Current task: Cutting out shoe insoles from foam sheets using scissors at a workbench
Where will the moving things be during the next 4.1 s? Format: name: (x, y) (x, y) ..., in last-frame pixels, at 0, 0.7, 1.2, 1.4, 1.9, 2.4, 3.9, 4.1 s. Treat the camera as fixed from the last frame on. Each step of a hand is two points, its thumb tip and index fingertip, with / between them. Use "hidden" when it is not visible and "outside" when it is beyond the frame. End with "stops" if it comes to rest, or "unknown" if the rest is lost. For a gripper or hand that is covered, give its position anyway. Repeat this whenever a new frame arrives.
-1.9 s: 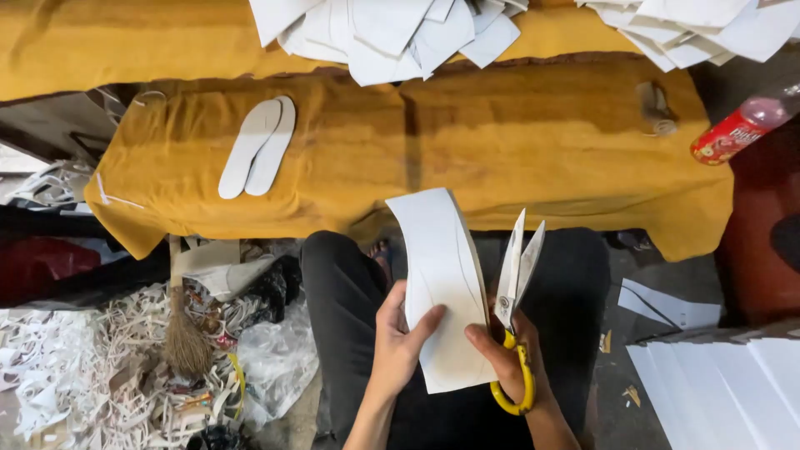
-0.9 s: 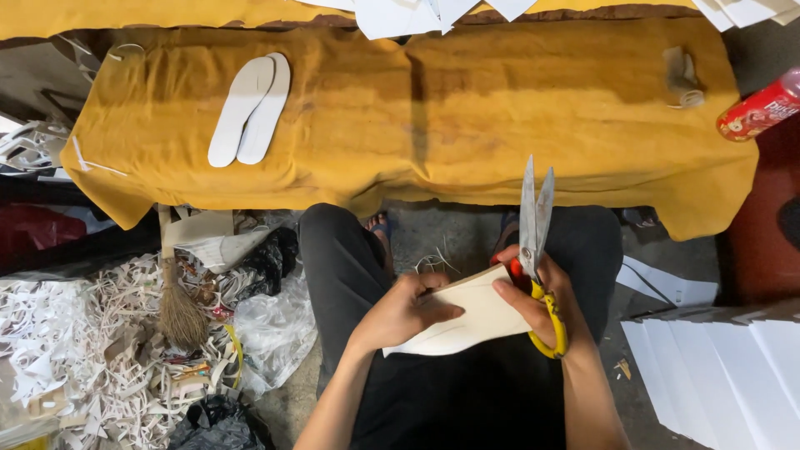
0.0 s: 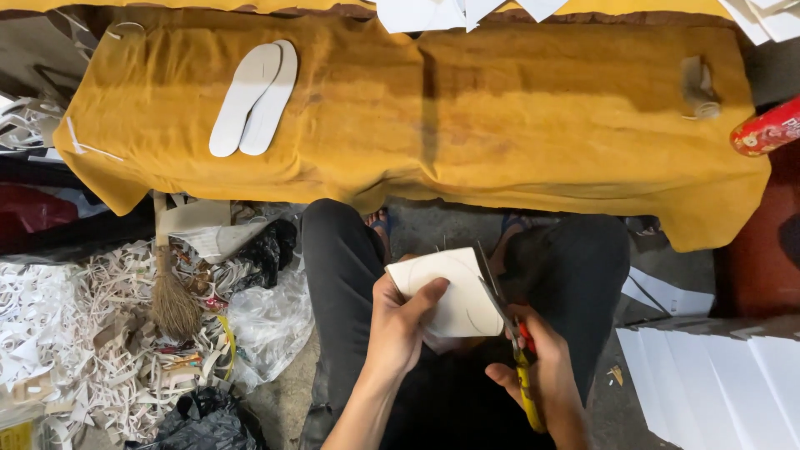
white foam sheet with traced insole outline: (450, 295) (448, 299) (452, 301) (454, 301) (466, 307) (470, 310) (465, 265) (460, 251)
left hand: (442, 279)/(440, 272) (462, 284)/(450, 279) (468, 282)/(462, 285) (473, 284)/(469, 293) (489, 294)/(474, 317) (492, 301)/(485, 315) (461, 316)/(487, 326) (475, 318)/(486, 283)
right hand: (488, 366)/(505, 312) (472, 371)/(508, 319) (478, 369)/(509, 321) (477, 367)/(509, 324) (479, 369)/(507, 324) (482, 381)/(506, 319) (478, 359)/(506, 303) (482, 361)/(506, 304)

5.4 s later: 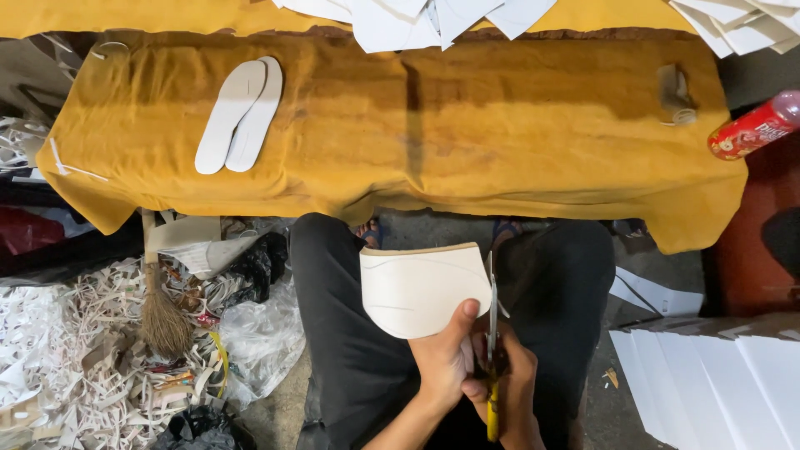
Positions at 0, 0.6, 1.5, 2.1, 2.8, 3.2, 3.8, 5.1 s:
white foam sheet with traced insole outline: (422, 290) (415, 292) (406, 292) (398, 280) (396, 268) (403, 264) (403, 256) (421, 250)
left hand: (468, 299)/(449, 275) (464, 297)/(443, 275) (458, 298)/(440, 281) (465, 309)/(453, 298) (457, 310)/(440, 279) (443, 292)/(425, 260) (454, 305)/(432, 264) (454, 300)/(449, 282)
right hand: (467, 388)/(475, 333) (467, 389)/(471, 347) (468, 390)/(470, 334) (474, 391)/(476, 335) (475, 396)/(482, 342) (476, 395)/(485, 349) (474, 392)/(488, 348) (477, 394)/(485, 339)

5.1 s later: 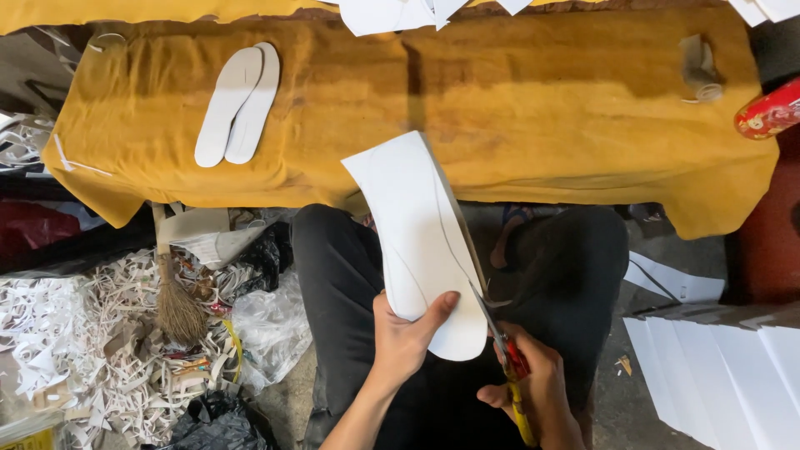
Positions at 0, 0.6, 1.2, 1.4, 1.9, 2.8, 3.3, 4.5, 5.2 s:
white foam sheet with traced insole outline: (419, 245) (424, 248) (439, 260) (440, 262) (441, 281) (444, 299) (446, 300) (459, 318) (464, 327)
left hand: (453, 297)/(449, 277) (452, 297)/(449, 273) (459, 302)/(457, 297) (460, 303)/(458, 294) (460, 325)/(467, 311) (457, 306)/(449, 330) (444, 290)/(454, 287) (460, 308)/(465, 319) (465, 303)/(436, 341)
right hand: (478, 392)/(490, 333) (479, 389)/(495, 339) (476, 390)/(488, 333) (476, 389)/(488, 337) (481, 401)/(468, 337) (491, 332)/(480, 352) (489, 363)/(475, 344) (489, 357)/(475, 340) (485, 356)/(474, 343)

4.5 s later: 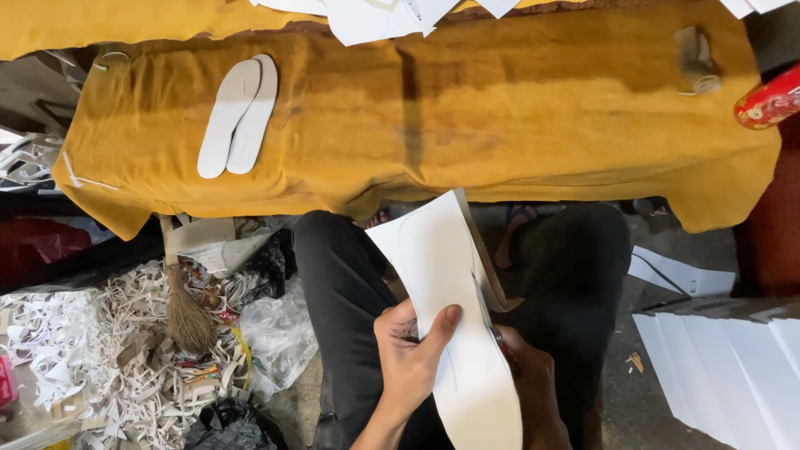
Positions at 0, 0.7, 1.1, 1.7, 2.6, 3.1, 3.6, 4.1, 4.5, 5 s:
yellow-handled scissors: (502, 347) (503, 351) (505, 350) (508, 350) (510, 350) (509, 350) (510, 350) (512, 353) (514, 356) (526, 362)
white foam sheet with traced insole outline: (455, 319) (460, 328) (463, 328) (469, 338) (468, 343) (459, 345) (457, 352) (448, 359) (436, 357) (425, 367)
left hand: (456, 309)/(461, 319) (460, 303)/(433, 342) (458, 303)/(453, 327) (473, 301)/(461, 329) (470, 296)/(463, 310) (460, 287)/(438, 325) (465, 300)/(465, 309) (468, 305)/(441, 340) (465, 308)/(418, 345) (472, 324)/(465, 333)
right hand: (490, 356)/(476, 340) (486, 356)/(475, 343) (468, 342)/(473, 352) (494, 350)/(482, 343) (498, 358)/(488, 339) (507, 362)/(491, 343) (505, 356)/(492, 339) (485, 394)/(497, 337) (486, 401)/(502, 341) (494, 400)/(515, 329)

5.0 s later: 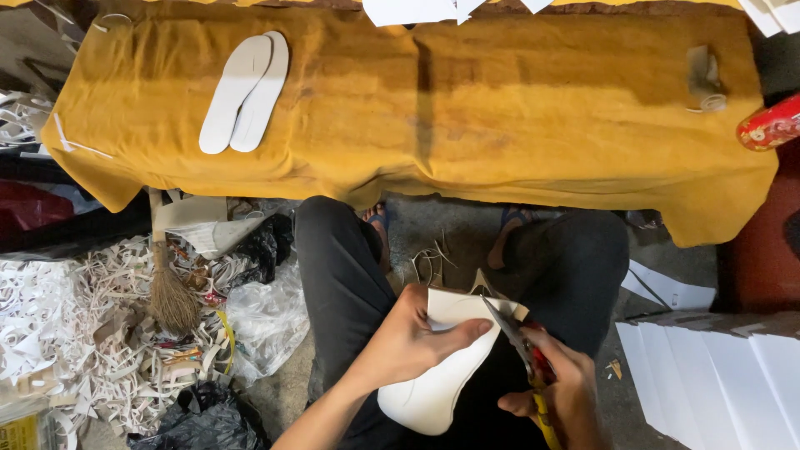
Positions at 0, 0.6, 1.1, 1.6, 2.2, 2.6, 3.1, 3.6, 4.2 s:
yellow-handled scissors: (529, 363) (541, 367) (543, 360) (511, 348) (507, 356) (510, 359) (516, 360) (523, 367) (525, 362)
white foam sheet with traced insole outline: (442, 360) (425, 367) (454, 333) (434, 292) (410, 303) (409, 293) (407, 281) (404, 271) (397, 247)
left hand: (493, 320)/(484, 329) (491, 338)/(501, 334) (429, 358)/(452, 342) (495, 351)/(489, 324) (482, 301)/(487, 328) (480, 302)/(476, 319) (485, 308)/(476, 328) (484, 321)/(486, 295) (469, 293)/(472, 282)
right hand: (496, 398)/(519, 329) (502, 408)/(528, 336) (513, 396)/(536, 338) (481, 382)/(489, 327) (479, 396)/(485, 333) (481, 399)/(493, 343) (488, 399)/(501, 346) (493, 399)/(508, 333) (492, 396)/(509, 339)

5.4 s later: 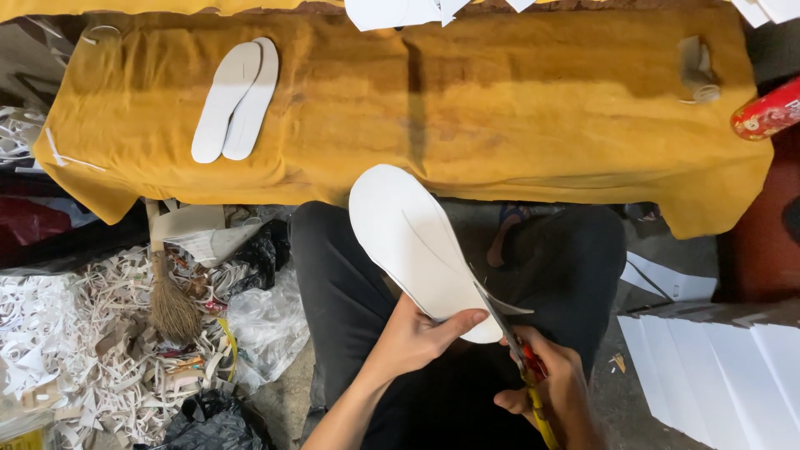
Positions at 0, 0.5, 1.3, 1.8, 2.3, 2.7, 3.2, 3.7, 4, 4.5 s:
yellow-handled scissors: (521, 360) (516, 359) (509, 355) (508, 355) (506, 356) (505, 354) (505, 349) (513, 345) (514, 348) (514, 354)
white foam sheet with traced insole outline: (418, 254) (399, 249) (421, 255) (430, 248) (427, 260) (439, 261) (436, 261) (453, 274) (455, 274) (458, 285)
left hand: (483, 313)/(484, 292) (453, 292)/(466, 296) (464, 297)/(479, 304) (449, 266)/(436, 305) (457, 285)/(445, 320) (469, 289)/(468, 311) (469, 290)/(464, 314) (482, 304)/(483, 323) (481, 306)/(487, 316) (481, 281)/(475, 274)
right hand: (494, 392)/(503, 339) (482, 393)/(499, 333) (482, 394)/(491, 333) (479, 395)/(494, 337) (478, 399)/(488, 332) (463, 387)/(487, 326) (471, 381)/(488, 337) (469, 377)/(496, 330) (478, 386)/(500, 335) (477, 383)/(496, 341)

